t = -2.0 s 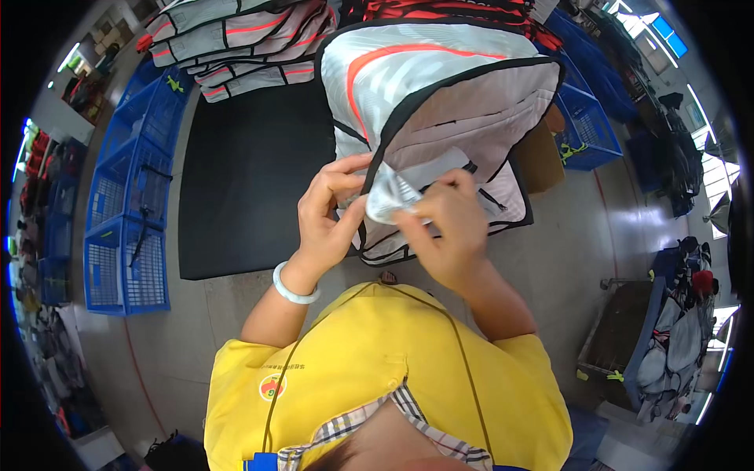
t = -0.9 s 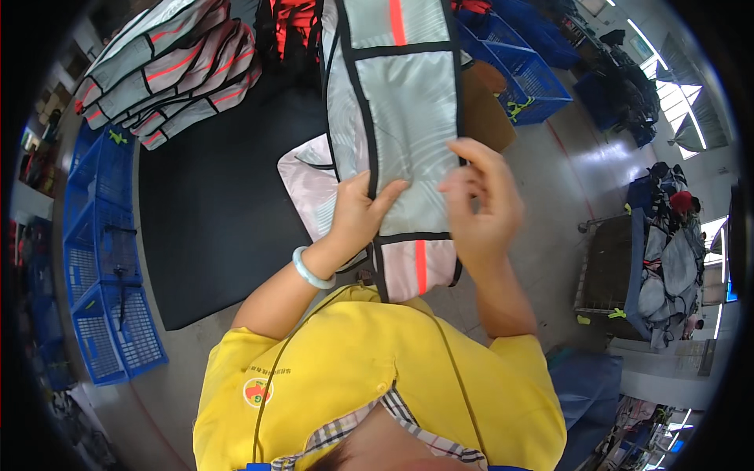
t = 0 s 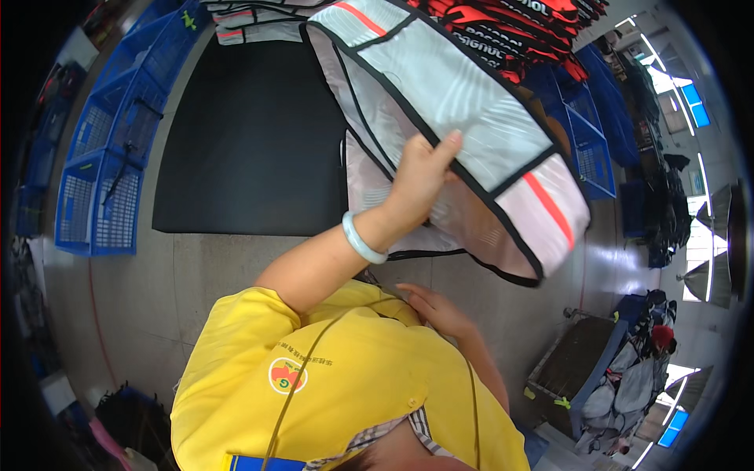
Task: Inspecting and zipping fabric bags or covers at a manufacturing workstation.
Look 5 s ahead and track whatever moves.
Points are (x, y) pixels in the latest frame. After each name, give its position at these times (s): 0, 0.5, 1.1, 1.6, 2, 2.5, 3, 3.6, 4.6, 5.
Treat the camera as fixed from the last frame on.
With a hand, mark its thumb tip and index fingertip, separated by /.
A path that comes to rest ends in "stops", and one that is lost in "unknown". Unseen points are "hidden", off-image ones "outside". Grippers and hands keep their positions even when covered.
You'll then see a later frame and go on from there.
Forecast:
pink and grey fabric bag with black trim: (442, 135) (413, 178) (432, 164) (415, 181) (405, 184) (408, 187) (411, 192) (409, 183) (396, 176) (397, 177)
black thread snips: hidden hidden hidden (488, 160) (430, 170) (412, 171) (395, 168) (404, 155) (356, 103) (364, 123)
left hand: (458, 135)/(469, 144) (418, 181)/(371, 151) (377, 134)/(364, 134) (393, 171)/(403, 150) (359, 163)/(356, 156) (359, 160)/(353, 154) (355, 157)/(351, 156) (282, 136)/(302, 152) (345, 147)/(341, 142) (349, 151)/(344, 145)
right hand: (403, 304)/(397, 290) (385, 296)/(390, 274) (382, 261)/(391, 252) (478, 188)/(466, 172) (415, 186)/(431, 171) (394, 178)/(418, 172) (383, 177)/(408, 170) (386, 165)/(409, 162) (342, 131)/(349, 129) (352, 139)/(355, 127)

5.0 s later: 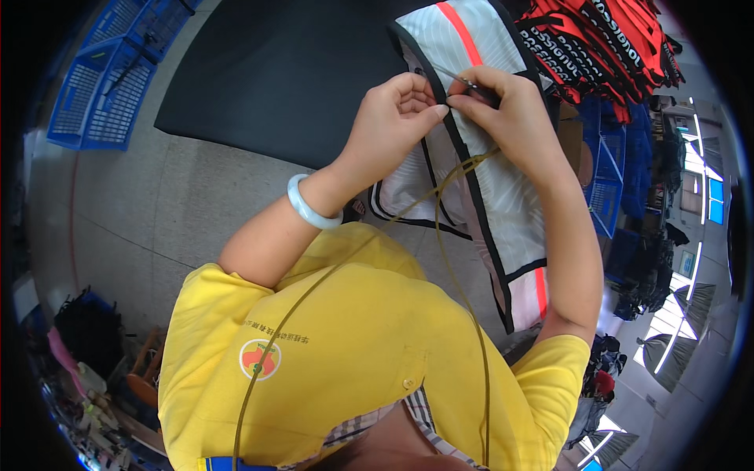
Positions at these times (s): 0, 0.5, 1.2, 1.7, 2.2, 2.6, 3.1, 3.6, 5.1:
pink and grey fabric bag with black trim: (485, 159) (488, 154) (489, 160) (485, 162) (486, 163) (485, 160) (485, 161) (483, 163) (515, 161)
black thread snips: (474, 89) (505, 81) (481, 121) (480, 123) (488, 111) (481, 123) (483, 113) (476, 122) (588, 242)
left hand: (445, 110)/(439, 101) (440, 103)/(436, 101) (439, 97)/(442, 103) (436, 98)/(438, 105) (435, 99)/(438, 104) (435, 97)/(438, 103) (437, 96)/(438, 102) (430, 99)/(440, 103) (478, 98)/(479, 94)
right hand: (456, 100)/(460, 88) (484, 88)/(491, 86) (464, 125)/(484, 124) (462, 127)/(484, 132) (463, 119)/(486, 125) (463, 125)/(485, 134) (462, 118)/(484, 126) (463, 129)/(482, 128) (566, 242)/(570, 230)

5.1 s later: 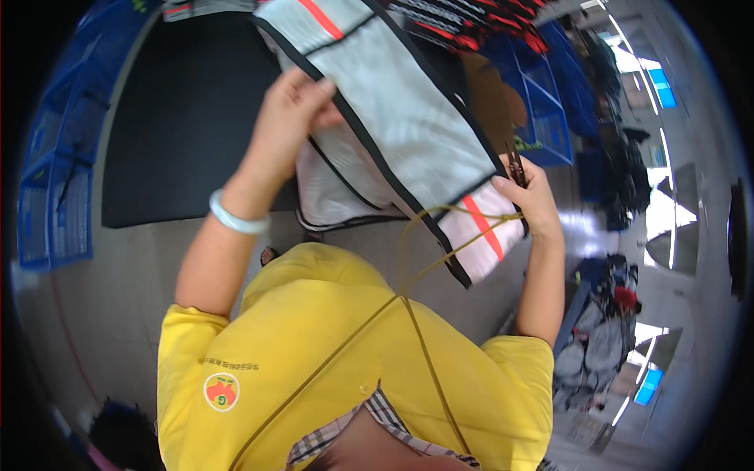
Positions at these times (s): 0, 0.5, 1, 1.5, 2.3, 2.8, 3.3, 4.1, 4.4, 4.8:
pink and grey fabric bag with black trim: (395, 124) (401, 143) (387, 152) (389, 126) (400, 110) (402, 112) (401, 115) (377, 105) (404, 116) (398, 125)
black thread snips: (516, 168) (511, 209) (517, 211) (521, 195) (473, 43) (438, 31) (437, 32) (417, 110) (470, 90) (479, 88)
left hand: (330, 85)/(333, 81) (394, 183)/(390, 162) (390, 213)/(386, 178) (402, 195)/(387, 177) (381, 99)/(349, 64) (382, 105)/(355, 74) (380, 107)/(356, 76) (392, 137)/(398, 107) (367, 67)/(358, 44) (370, 4)/(365, 8)
right hand: (492, 179)/(492, 165) (491, 207)/(485, 196) (493, 211)/(488, 200) (497, 197)/(493, 190) (468, 50)/(474, 34) (445, 38)/(444, 19) (446, 35)/(446, 20) (382, 131)/(409, 109) (438, 102)/(441, 103) (454, 103)/(451, 101)

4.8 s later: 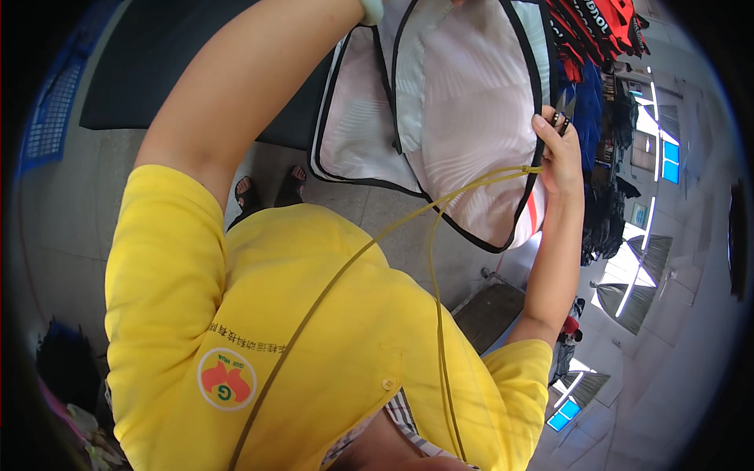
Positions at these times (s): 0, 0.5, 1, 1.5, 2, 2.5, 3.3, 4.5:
pink and grey fabric bag with black trim: (471, 112) (467, 105) (360, 90) (344, 93) (420, 68) outside outside (361, 80)
black thread snips: (561, 118) (554, 145) (388, 155) (364, 186) hidden hidden hidden hidden
left hand: outside (465, 10)/outside (277, 40)/(283, 36) (253, 84)/(246, 98) outside unknown
right hand: (533, 118)/(528, 113) (522, 145)/(519, 129) (357, 170)/(355, 128) (342, 188)/(329, 182) (504, 153)/(514, 145) (491, 141)/(504, 132) (426, 45)/(435, 33) (398, 135)/(405, 104)

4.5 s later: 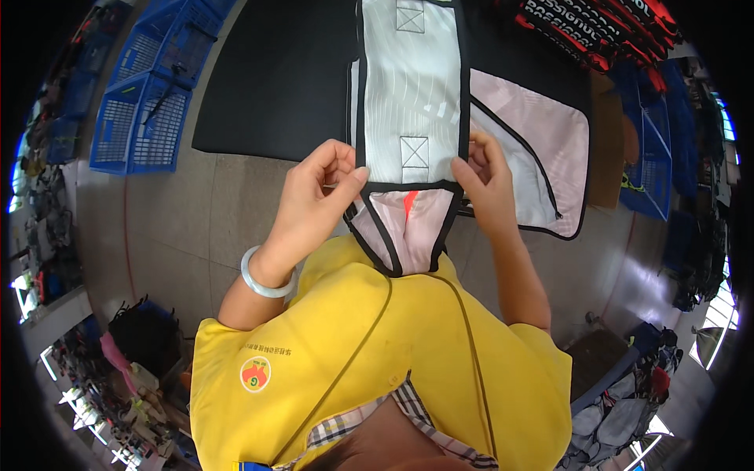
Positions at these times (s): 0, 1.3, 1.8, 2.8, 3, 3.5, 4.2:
pink and grey fabric bag with black trim: (408, 118) (405, 137) (402, 140) (393, 138) (393, 137) (401, 138) (405, 133)
black thread snips: hidden hidden hidden (442, 221) (396, 210) (381, 202) (446, 209)
left hand: (368, 176)/(358, 179) (345, 203)/(355, 192) (357, 213)/(356, 188) (341, 197)/(333, 194) (343, 189)/(337, 189) (352, 188)/(345, 190) (327, 172)/(336, 175)
right hand: (451, 162)/(460, 134) (466, 298)/(444, 285) (472, 284)/(477, 268) (433, 224)/(436, 204) (382, 218)/(404, 209) (374, 209)/(397, 209) (403, 221)/(435, 210)

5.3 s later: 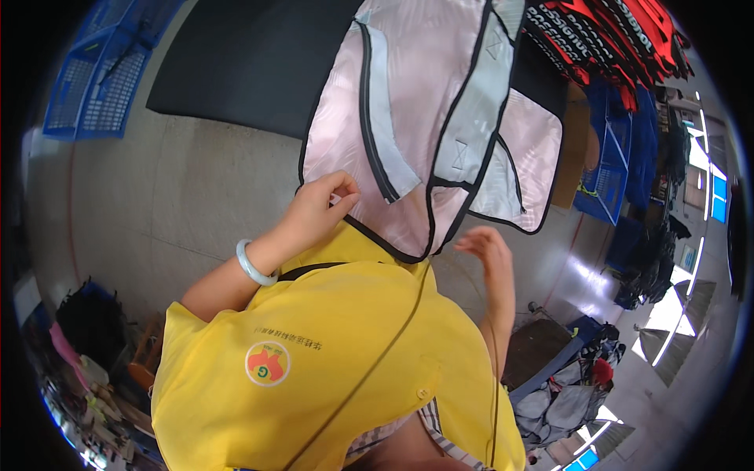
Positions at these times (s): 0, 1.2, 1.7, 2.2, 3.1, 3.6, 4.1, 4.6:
pink and grey fabric bag with black trim: (412, 118) (248, 103) (227, 96) (195, 27) (233, 57) (238, 55) outside outside
pink and grey fabric bag with black trim: (521, 162) (521, 162) (521, 162) (521, 162) (521, 162) (521, 162) (521, 162) (510, 126)
left hand: (355, 197)/(351, 194) (181, 173)/(188, 174) (171, 176)/(182, 173) (220, 182)/(211, 137) (161, 137)/(144, 110) (188, 114)/(194, 115) (325, 100)/(329, 104) (378, 157)/(378, 159)
right hand: (478, 239)/(469, 232) (344, 149)/(337, 154) (367, 87)/(348, 76) (334, 130)/(326, 110) (335, 162)/(331, 182) (343, 99)/(335, 88) (493, 215)/(504, 203) (465, 189)/(469, 175)

